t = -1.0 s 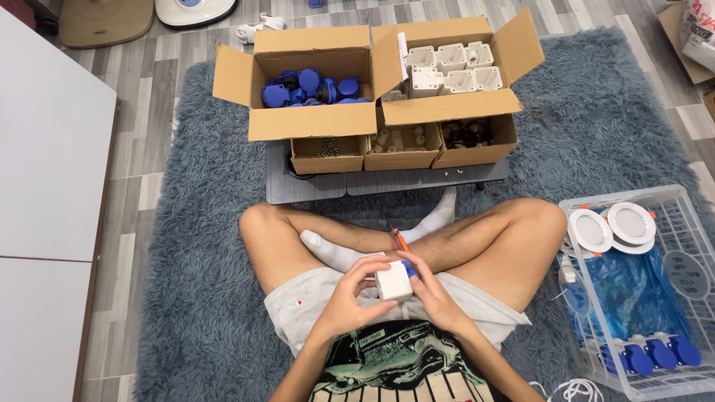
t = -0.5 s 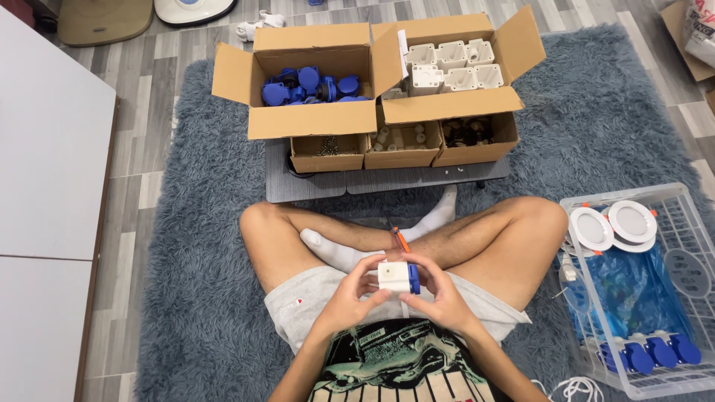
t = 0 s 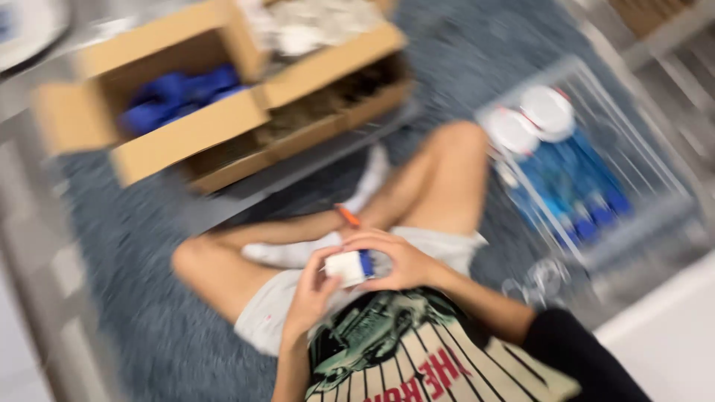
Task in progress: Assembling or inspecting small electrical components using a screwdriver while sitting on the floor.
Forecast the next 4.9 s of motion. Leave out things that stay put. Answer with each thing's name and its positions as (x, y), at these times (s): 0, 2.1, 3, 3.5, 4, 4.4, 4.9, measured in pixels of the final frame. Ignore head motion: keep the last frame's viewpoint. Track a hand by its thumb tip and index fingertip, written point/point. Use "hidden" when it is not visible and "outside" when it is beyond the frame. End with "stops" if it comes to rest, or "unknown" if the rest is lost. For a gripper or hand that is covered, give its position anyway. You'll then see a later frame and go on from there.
white socket box with blue cap: (350, 267) (581, 186) stops
left hand: (341, 280)/(340, 252) (337, 227)/(334, 218) (217, 106)/(201, 91) (245, 102)/(227, 86) (250, 95)/(241, 96) (231, 84)/(231, 75) (211, 136)/(223, 119)
right hand: (363, 289)/(348, 252) (566, 158)/(569, 148) (433, 149)/(436, 145) (429, 145)/(431, 143) (426, 141)/(430, 139) (426, 140)/(430, 141) (424, 128)/(423, 123)

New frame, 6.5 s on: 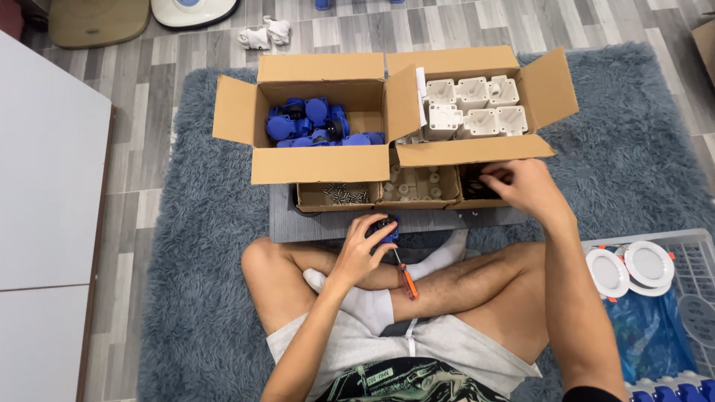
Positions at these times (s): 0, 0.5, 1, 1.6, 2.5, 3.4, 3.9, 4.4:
black rubber gasket: hidden (508, 202) (442, 228) (414, 255) (398, 246) (392, 221) stops
left hand: (395, 246)/(396, 223) (397, 242)/(395, 222) (408, 257)/(402, 233) (399, 259)/(404, 252) (386, 254)/(390, 253) (383, 227)/(385, 227) (383, 230)/(386, 234) (383, 234)/(386, 236)
right hand: (489, 182)/(487, 175) (513, 201)/(503, 200) (454, 242)/(454, 240) (421, 266)/(426, 245) (409, 253)/(409, 250) (404, 226)/(402, 224) (404, 228)/(402, 228) (406, 230)/(404, 232)

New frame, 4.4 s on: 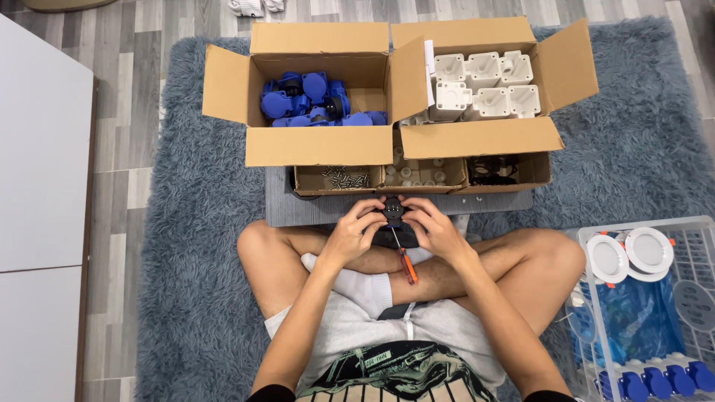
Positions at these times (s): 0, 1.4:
left hand: (383, 220)/(386, 221) (397, 231)/(379, 203)

